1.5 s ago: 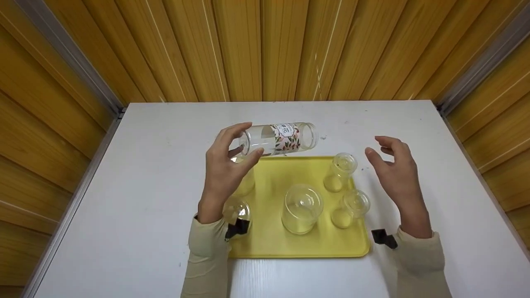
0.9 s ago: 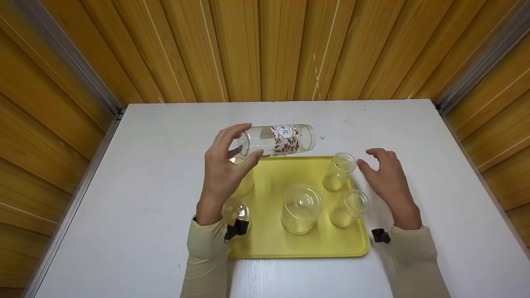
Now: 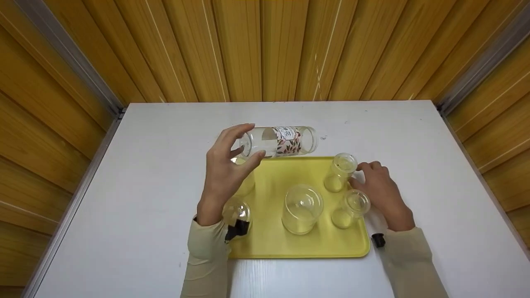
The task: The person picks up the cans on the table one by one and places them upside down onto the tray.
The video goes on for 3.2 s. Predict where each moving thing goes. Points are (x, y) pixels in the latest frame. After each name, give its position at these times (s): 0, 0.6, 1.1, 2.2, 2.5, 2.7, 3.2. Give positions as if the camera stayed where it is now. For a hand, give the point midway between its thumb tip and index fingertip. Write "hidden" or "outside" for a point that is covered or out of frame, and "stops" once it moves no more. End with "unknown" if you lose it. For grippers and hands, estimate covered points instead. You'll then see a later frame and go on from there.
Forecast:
clear jar with floral label: (279, 142) (279, 145) (278, 151) (277, 162) (278, 162) (279, 163) (285, 164)
left hand: (263, 141) (266, 144) (270, 148) (277, 159) (279, 157) (284, 156) (295, 157)

